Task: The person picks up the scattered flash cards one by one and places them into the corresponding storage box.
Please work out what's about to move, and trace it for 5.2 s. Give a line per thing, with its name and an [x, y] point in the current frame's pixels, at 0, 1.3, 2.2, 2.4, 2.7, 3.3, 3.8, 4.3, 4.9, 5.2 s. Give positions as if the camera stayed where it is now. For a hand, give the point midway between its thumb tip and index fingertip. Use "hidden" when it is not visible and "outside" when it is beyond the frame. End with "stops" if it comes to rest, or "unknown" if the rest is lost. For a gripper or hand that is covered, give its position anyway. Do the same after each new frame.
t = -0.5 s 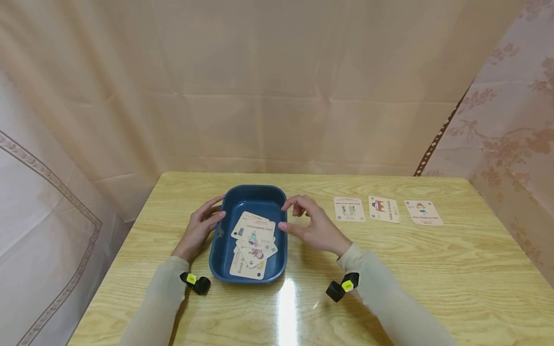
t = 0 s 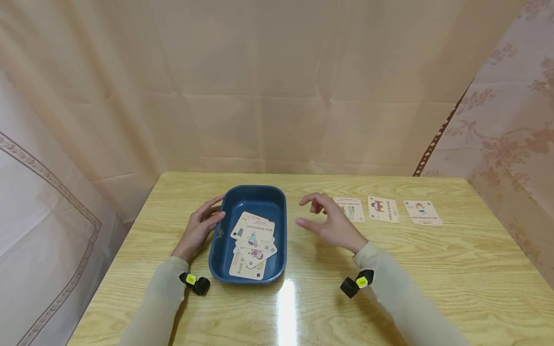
flash card with green picture: [350, 209] [347, 210] [348, 211] [348, 211] [346, 212] [340, 215] [298, 215] [270, 227] [254, 237] [254, 237]
right hand: [300, 214] [351, 211] [353, 212] [354, 210] [358, 205] [355, 209] [317, 211] [288, 221] [286, 222] [311, 218]

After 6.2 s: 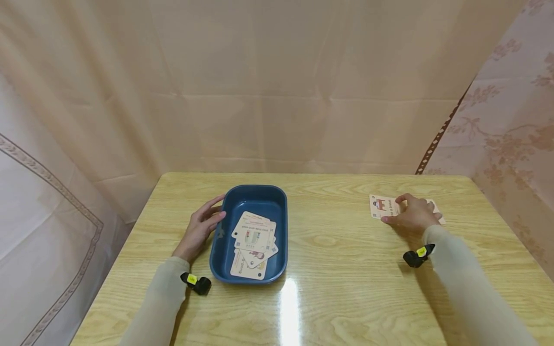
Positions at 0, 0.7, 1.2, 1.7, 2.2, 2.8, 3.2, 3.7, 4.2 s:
flash card with brown horse picture: [384, 209] [384, 208] [382, 208] [384, 208] [384, 208] [385, 210] [381, 214] [367, 223] [332, 213]
right hand: [390, 210] [390, 210] [389, 209] [389, 210] [389, 211] [392, 217] [397, 209] [387, 216] [354, 208]

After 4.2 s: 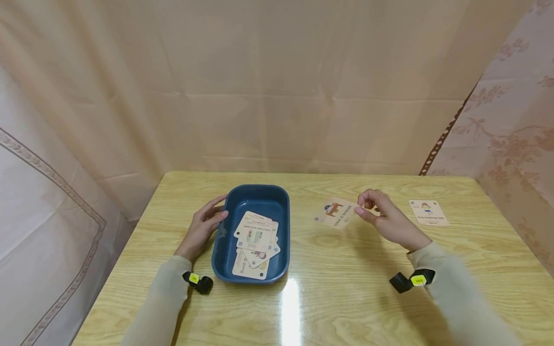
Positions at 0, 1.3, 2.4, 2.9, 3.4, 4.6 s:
flash card with brown horse picture: [336, 213] [253, 229] stops
right hand: [357, 208] [296, 219] [393, 214] [429, 216] stops

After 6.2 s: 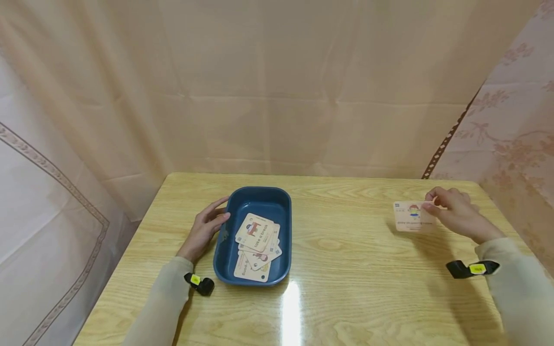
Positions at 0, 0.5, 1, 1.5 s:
flash card with child in blue picture: [414, 216] [372, 212] [331, 216] [289, 218]
right hand: [424, 203] [386, 203] [345, 207] [309, 210]

